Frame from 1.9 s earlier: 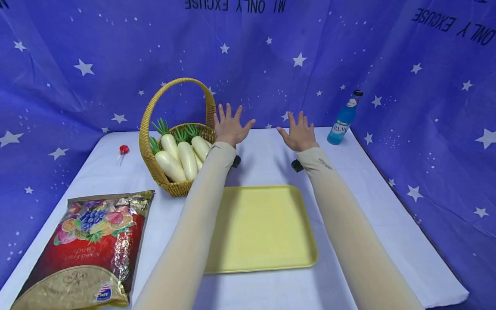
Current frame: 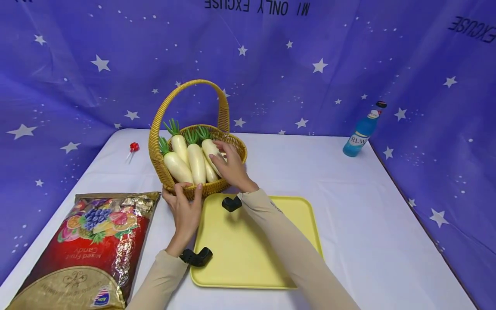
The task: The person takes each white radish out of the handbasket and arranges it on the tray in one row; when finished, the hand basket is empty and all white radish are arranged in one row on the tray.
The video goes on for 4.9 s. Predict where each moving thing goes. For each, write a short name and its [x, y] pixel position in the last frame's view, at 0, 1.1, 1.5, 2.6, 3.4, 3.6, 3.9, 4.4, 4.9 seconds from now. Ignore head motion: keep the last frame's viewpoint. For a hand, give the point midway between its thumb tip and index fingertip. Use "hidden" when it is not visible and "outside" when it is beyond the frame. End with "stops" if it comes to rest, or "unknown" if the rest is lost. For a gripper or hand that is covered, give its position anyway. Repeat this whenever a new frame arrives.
white radish with green leaves: [212, 156] [213, 158] [213, 158] [221, 168] [219, 244] [215, 242] [210, 243] stops
right hand: [210, 148] [205, 155] [205, 152] [220, 160] [214, 236] [210, 235] [213, 237] [224, 200] [227, 145]

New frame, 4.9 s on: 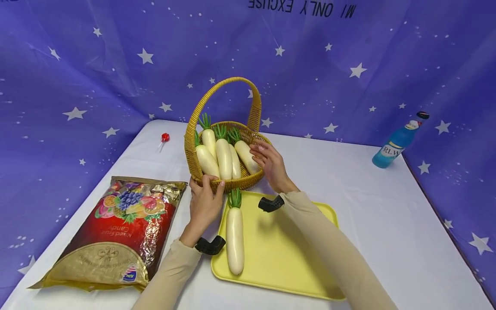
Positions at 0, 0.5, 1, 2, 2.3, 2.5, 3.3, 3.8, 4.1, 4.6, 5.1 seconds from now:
white radish with green leaves: [246, 156] [246, 156] [246, 156] [242, 160] [242, 161] [242, 160] [241, 159] [247, 152] [260, 155] [276, 206] [262, 239]
right hand: [258, 143] [245, 134] [243, 137] [239, 143] [236, 147] [234, 153] [237, 150] [247, 141] [262, 144] [275, 194] [260, 226]

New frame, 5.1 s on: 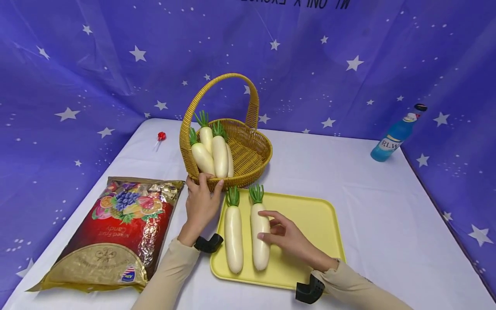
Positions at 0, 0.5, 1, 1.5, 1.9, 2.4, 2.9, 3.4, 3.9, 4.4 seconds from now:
white radish with green leaves: [260, 236] [249, 242] stops
white radish with green leaves: [220, 157] [220, 157] [220, 157] [220, 157] [220, 157] [220, 157] [220, 157] [221, 154] [231, 147] [265, 198]
right hand: [257, 224] [252, 227] [251, 216] [238, 151] [227, 140] [220, 147] [221, 147] [221, 145] [234, 138] [270, 186]

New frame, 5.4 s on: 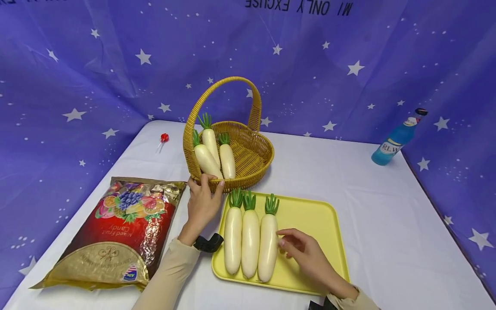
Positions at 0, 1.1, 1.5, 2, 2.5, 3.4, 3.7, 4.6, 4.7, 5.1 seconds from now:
white radish with green leaves: [227, 161] [227, 161] [227, 161] [227, 161] [228, 161] [226, 154] [229, 146] [296, 220] [296, 230] [286, 242]
right hand: [277, 238] [243, 156] [235, 140] [230, 151] [228, 152] [226, 144] [233, 137] [300, 213] [299, 223] [293, 242]

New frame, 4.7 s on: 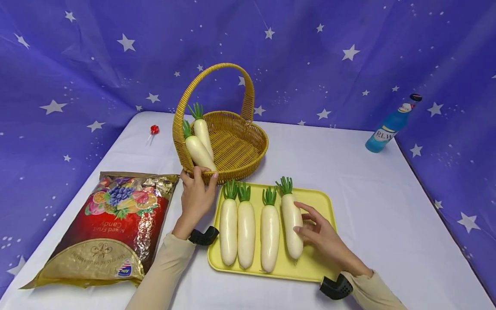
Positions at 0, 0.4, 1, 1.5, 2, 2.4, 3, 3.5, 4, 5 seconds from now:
white radish with green leaves: [292, 226] [282, 239] [290, 251] stops
white radish with green leaves: [199, 152] [199, 152] [199, 152] [199, 152] [199, 152] [199, 152] [199, 154] [199, 153] [199, 150] [224, 140]
right hand: [294, 215] [288, 233] [287, 226] [272, 202] [242, 162] [218, 142] [204, 146] [200, 150] [201, 147] [233, 131]

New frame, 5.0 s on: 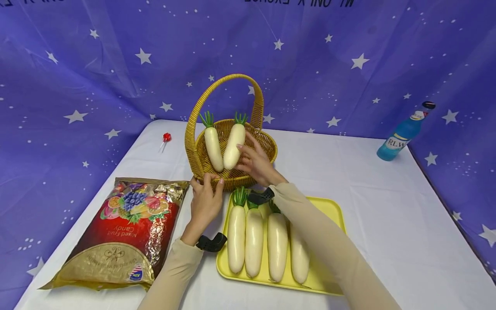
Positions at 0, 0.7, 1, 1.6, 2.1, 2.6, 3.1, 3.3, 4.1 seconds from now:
white radish with green leaves: [234, 146] [309, 212] [319, 235] [316, 251] [315, 252] [316, 258] stops
right hand: [242, 138] [312, 201] [321, 225] [315, 243] [313, 240] [299, 223] [248, 171] [226, 154] [212, 137]

